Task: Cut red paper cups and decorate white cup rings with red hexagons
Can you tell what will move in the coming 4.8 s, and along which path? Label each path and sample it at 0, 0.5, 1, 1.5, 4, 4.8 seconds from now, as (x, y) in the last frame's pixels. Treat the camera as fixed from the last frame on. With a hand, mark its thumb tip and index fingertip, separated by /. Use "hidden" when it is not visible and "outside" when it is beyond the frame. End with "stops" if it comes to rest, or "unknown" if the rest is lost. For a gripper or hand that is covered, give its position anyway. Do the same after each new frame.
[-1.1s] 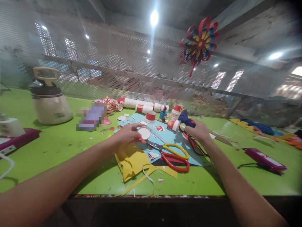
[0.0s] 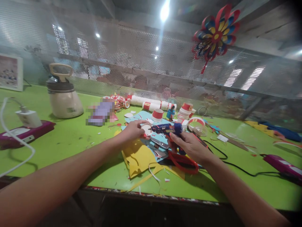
blue hot glue gun: (172, 129) (170, 131) (170, 131) (171, 131) hidden (183, 146)
left hand: (146, 134)/(152, 123) (147, 135)/(154, 123) (147, 136)/(155, 125) (147, 136)/(155, 125) (147, 128)/(150, 121) (150, 133)/(153, 123)
right hand: (169, 134)/(171, 147) (167, 136)/(174, 148) (168, 136)/(175, 149) (168, 137)/(170, 147) (143, 116)/(139, 116) (149, 134)/(148, 137)

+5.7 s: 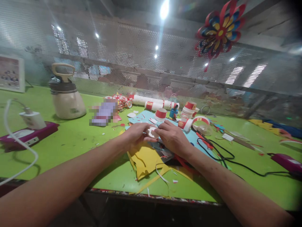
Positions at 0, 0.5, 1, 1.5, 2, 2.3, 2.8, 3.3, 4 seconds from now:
left hand: (153, 129)/(158, 128) (155, 131)/(158, 127) (154, 134)/(158, 127) (154, 134)/(157, 128) (154, 135)/(156, 127) (152, 138)/(158, 128) (155, 137)/(159, 127) stops
right hand: (158, 133)/(155, 134) (157, 133)/(155, 137) (158, 133)/(155, 135) (157, 134)/(155, 137) (159, 135)/(158, 133) (157, 137)/(159, 138) stops

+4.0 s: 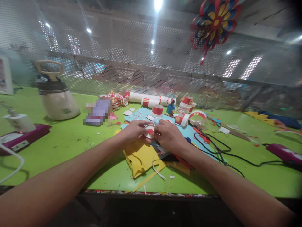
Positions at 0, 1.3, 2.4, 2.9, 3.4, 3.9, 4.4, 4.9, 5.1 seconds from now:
left hand: (151, 133)/(155, 125) (153, 134)/(160, 121) (151, 135)/(157, 133) (151, 135)/(156, 135) (152, 132)/(158, 124) (152, 133)/(156, 127) (152, 124)/(157, 123) (159, 126)/(155, 125) (160, 128)/(155, 126)
right hand: (155, 132)/(155, 136) (157, 130)/(154, 123) (155, 132)/(156, 131) (156, 132)/(157, 132) (156, 123)/(155, 126) (157, 125)/(158, 132) (157, 123)/(159, 127) (155, 124)/(158, 128) (154, 124)/(157, 128)

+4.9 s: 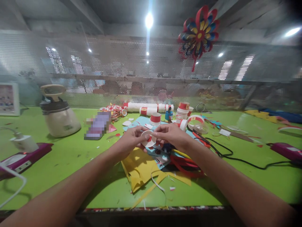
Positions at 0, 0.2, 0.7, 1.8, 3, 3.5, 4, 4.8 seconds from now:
left hand: (154, 136)/(151, 135) (155, 138)/(151, 136) (154, 137)/(153, 134) (150, 145)/(154, 127) (156, 143)/(153, 127) (157, 144)/(156, 125) (156, 141)/(153, 126) (157, 145)/(157, 129)
right hand: (151, 134)/(154, 138) (150, 135)/(153, 138) (152, 134)/(155, 136) (154, 130)/(156, 134) (153, 122)/(159, 134) (155, 122)/(158, 132) (152, 122)/(155, 134) (150, 131)/(156, 137)

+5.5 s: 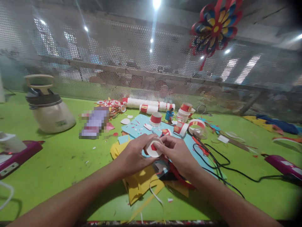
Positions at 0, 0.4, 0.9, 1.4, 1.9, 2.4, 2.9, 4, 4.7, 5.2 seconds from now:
white paper cup ring with round base: (154, 148) (156, 149) (154, 146) (156, 149) (154, 148) (153, 147) (155, 150) (152, 144) (151, 134) (149, 147)
red paper hexagon: (154, 147) (155, 148) (153, 146) (155, 149) (153, 148) (154, 147) (155, 150) (152, 144) (151, 133) (149, 146)
left hand: (157, 155)/(161, 141) (158, 156)/(162, 140) (157, 156)/(160, 138) (156, 158)/(162, 144) (156, 156)/(162, 143) (159, 157)/(162, 144) (160, 159)/(162, 147) (154, 153)/(155, 138) (157, 142)/(153, 129) (150, 155)/(151, 139)
right hand: (154, 143)/(158, 148) (153, 146)/(158, 149) (153, 142)/(157, 146) (154, 144)/(158, 148) (153, 144)/(158, 149) (155, 142)/(157, 150) (154, 143)/(158, 151) (172, 132)/(172, 139) (178, 137)/(179, 143) (189, 129)/(188, 136)

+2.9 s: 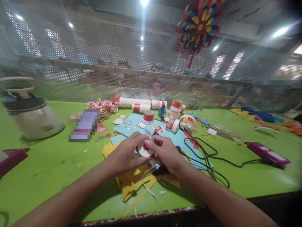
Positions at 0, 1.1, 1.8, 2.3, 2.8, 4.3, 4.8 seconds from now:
white paper cup ring with round base: (146, 147) (143, 142) (142, 132) (141, 145) stops
red paper hexagon: (146, 147) (143, 142) (142, 131) (141, 144) stops
left hand: (151, 155)/(153, 144) (145, 150)/(147, 135) (148, 139)/(144, 127) (142, 153)/(143, 137) (141, 150)/(141, 137) stops
right hand: (144, 141)/(149, 148) (162, 129)/(162, 136) (168, 133)/(170, 138) (178, 124)/(178, 131) (176, 127)/(174, 132) (163, 132)/(162, 128) (157, 133)/(156, 129)

